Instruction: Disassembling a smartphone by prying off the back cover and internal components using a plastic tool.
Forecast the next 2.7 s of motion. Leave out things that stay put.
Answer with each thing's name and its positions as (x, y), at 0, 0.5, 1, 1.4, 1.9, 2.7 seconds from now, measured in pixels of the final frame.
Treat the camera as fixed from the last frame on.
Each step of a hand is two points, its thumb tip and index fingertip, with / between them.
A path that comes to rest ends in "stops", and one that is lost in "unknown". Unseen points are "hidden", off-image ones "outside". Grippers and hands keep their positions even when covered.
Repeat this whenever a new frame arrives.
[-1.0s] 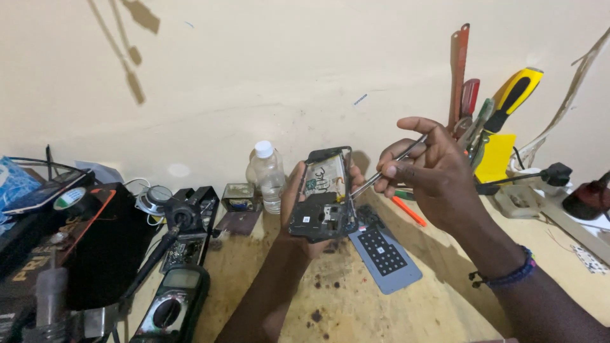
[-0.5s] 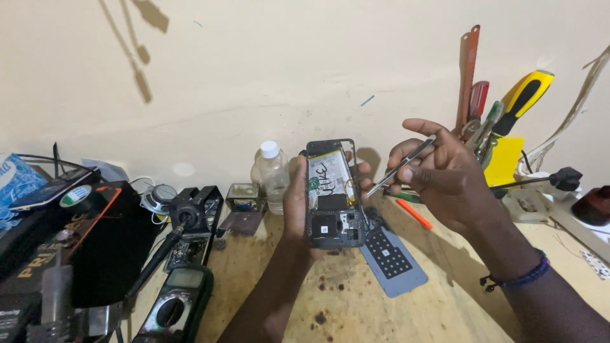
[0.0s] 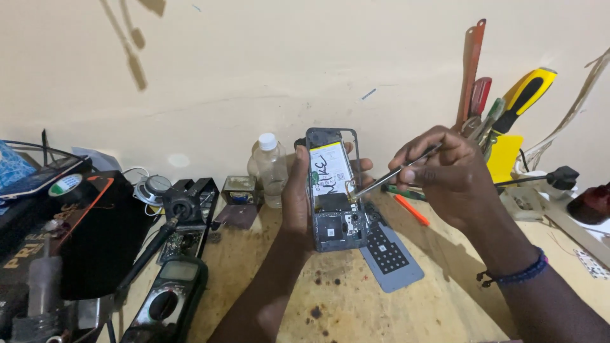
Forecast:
opened smartphone with exposed battery: (335, 190) (333, 188) (327, 184) (324, 181) (324, 182) (327, 185)
metal tweezers: (397, 171) (384, 157) (370, 174) (373, 185) (377, 188) (375, 194)
left hand: (301, 148)/(349, 146) (305, 148)/(347, 145) (297, 148)/(341, 141) (291, 144)/(333, 138) (291, 145)/(333, 141) (296, 146)/(340, 146)
right hand: (402, 174)/(412, 156) (392, 178)/(397, 170) (366, 175)/(357, 169) (378, 186)/(375, 186) (380, 192)/(370, 187) (374, 195)/(378, 195)

